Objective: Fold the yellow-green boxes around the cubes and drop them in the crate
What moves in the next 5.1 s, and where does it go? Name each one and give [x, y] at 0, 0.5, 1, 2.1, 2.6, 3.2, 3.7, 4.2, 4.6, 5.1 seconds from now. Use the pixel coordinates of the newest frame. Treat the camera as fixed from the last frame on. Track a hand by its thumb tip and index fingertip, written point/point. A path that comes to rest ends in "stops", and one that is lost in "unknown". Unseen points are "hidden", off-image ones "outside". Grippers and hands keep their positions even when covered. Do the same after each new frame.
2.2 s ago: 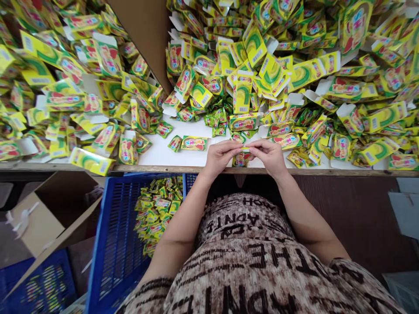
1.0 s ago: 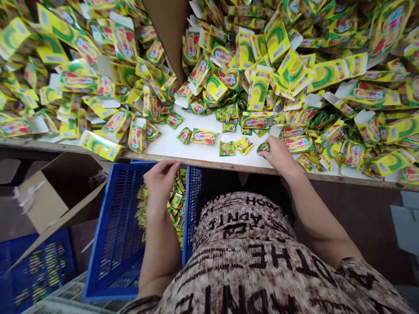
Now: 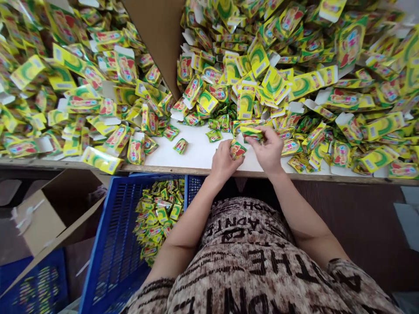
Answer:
yellow-green box: [237, 150] [251, 155] [252, 159] [254, 160] [252, 163] [236, 159] hidden hidden hidden hidden
bunch of small wrapped cubes: [252, 133] [257, 149] hidden hidden hidden hidden hidden hidden hidden hidden
bunch of small wrapped cubes: hidden hidden hidden hidden hidden hidden [299, 149] [288, 149] [255, 151] [238, 154]
left hand: [242, 157]/[236, 143] [258, 160]/[249, 155] [258, 159]/[257, 153] [255, 149]/[254, 148] [252, 161]/[254, 154] [236, 159]/[235, 148] [171, 204]/[169, 204] [222, 156]/[220, 149] [211, 153]/[211, 151] [224, 157]/[223, 156]
right hand: [252, 138]/[255, 131] [258, 154]/[252, 149] [261, 149]/[257, 149] [255, 150]/[255, 150] [257, 157]/[253, 157] [283, 142]/[301, 131] [290, 149]/[291, 142] [288, 149]/[288, 149] [254, 153]/[256, 149] [241, 158]/[240, 152]

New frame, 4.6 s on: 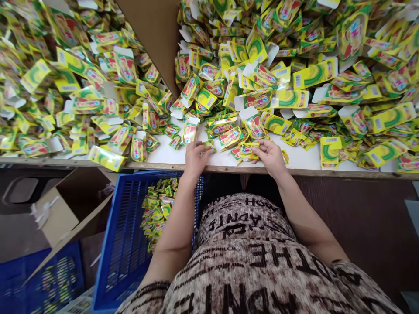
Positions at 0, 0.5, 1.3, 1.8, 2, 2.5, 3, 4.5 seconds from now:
yellow-green box: [191, 130] [191, 130] [186, 127] [228, 145] [232, 144] [245, 149] [241, 154] [242, 154]
bunch of small wrapped cubes: [252, 147] [235, 150] [235, 156] [239, 134] [245, 143] [253, 143] [245, 149] hidden
left hand: [209, 150]/[209, 148] [221, 153]/[220, 152] [206, 138]/[195, 128] [232, 153]/[225, 139] [236, 151]/[228, 138] [252, 156]/[243, 143] [250, 158]/[241, 149] [238, 151]/[236, 143]
right hand: [250, 148]/[253, 144] [237, 154]/[237, 147] [232, 160]/[233, 157] [238, 137]/[238, 132] [240, 144]/[237, 143] [250, 145]/[245, 142] [246, 152]/[240, 152] [243, 149]/[240, 146]

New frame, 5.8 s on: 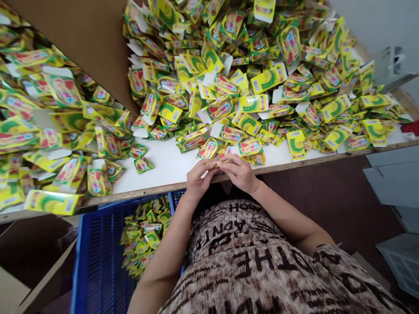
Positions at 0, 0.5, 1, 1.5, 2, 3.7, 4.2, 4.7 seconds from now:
yellow-green box: [218, 167] [147, 182] hidden hidden hidden hidden hidden hidden
yellow-green box: [249, 147] [249, 147] [249, 147] [251, 150] [247, 151] [236, 165] [236, 161] [232, 161]
bunch of small wrapped cubes: hidden [270, 136] [270, 147] [283, 138] [290, 140] [276, 145] [235, 150] hidden
left hand: [216, 170]/[219, 162] [150, 184]/[134, 174] unknown
right hand: [225, 166]/[217, 164] [264, 139]/[270, 129] [267, 156]/[264, 144] [287, 138]/[289, 144] [287, 143]/[290, 138] [269, 145]/[274, 142] [241, 152]/[236, 154] [235, 152]/[229, 152]

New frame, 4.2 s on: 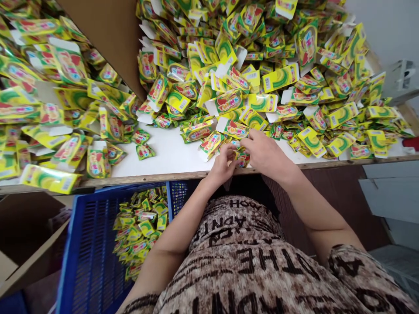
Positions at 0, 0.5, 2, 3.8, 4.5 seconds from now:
yellow-green box: [240, 158] [238, 156] [242, 156] [152, 215] hidden
bunch of small wrapped cubes: hidden hidden hidden [282, 141] [262, 159]
right hand: [246, 149]/[241, 150] [241, 148]/[235, 147] [244, 143]/[244, 139] [274, 144]/[282, 140] [258, 164]/[259, 156]

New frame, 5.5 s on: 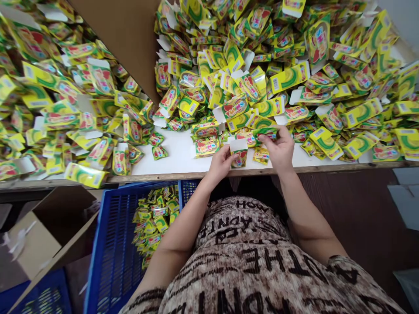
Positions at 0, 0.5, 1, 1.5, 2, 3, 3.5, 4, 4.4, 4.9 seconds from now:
yellow-green box: [239, 156] [242, 160] [243, 157] [242, 159] [244, 157] [242, 159] [243, 159] [175, 197] hidden hidden
yellow-green box: [208, 147] [208, 147] [208, 147] [208, 147] [208, 147] [208, 147] [208, 147] [208, 147] [208, 147] [211, 158]
bunch of small wrapped cubes: [266, 133] [242, 149] hidden hidden hidden hidden hidden hidden hidden hidden
bunch of small wrapped cubes: hidden hidden hidden hidden hidden hidden [299, 136] [302, 142] [265, 154] [268, 152]
left hand: [242, 155]/[240, 149] [246, 156]/[244, 150] [246, 158]/[244, 153] [239, 155]/[238, 154] [239, 147]/[239, 142] [245, 155]/[244, 146] [248, 160]/[252, 153] [173, 194]/[172, 188] [186, 169]/[184, 162] [214, 170]/[209, 149]
right hand: [257, 136]/[260, 130] [245, 150]/[240, 151] [240, 158]/[242, 158] [244, 155]/[242, 151] [246, 143]/[244, 142] [246, 150]/[246, 146] [293, 133]/[292, 134] [290, 143]/[297, 141] [260, 156]/[265, 151] [263, 156]/[265, 150]

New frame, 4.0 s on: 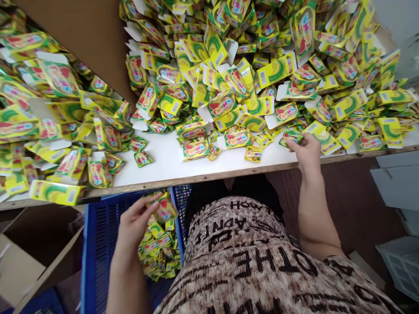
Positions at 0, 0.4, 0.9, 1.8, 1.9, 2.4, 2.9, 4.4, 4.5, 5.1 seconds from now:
yellow-green box: [196, 148] [196, 148] [199, 161] [223, 158] [227, 157] [231, 160] stops
bunch of small wrapped cubes: [291, 138] [256, 151] [259, 150] [240, 145] [238, 136] [231, 149] hidden hidden hidden hidden
left hand: [161, 204]/[160, 197] [173, 175]/[170, 168] [203, 174]/[196, 151] [226, 156]/[221, 147] [231, 157]/[228, 149] [239, 161]/[237, 153] [241, 163]/[239, 159] [235, 152]/[234, 150] [234, 155]/[235, 151] [232, 160]/[231, 151]
right hand: [279, 139]/[286, 136] [251, 154]/[256, 149] [253, 155]/[255, 148] [231, 150]/[234, 141] [232, 144]/[233, 136] [238, 155]/[231, 155] [232, 167]/[234, 163] [235, 152]/[234, 148] [236, 152]/[235, 148] [236, 157]/[236, 150]

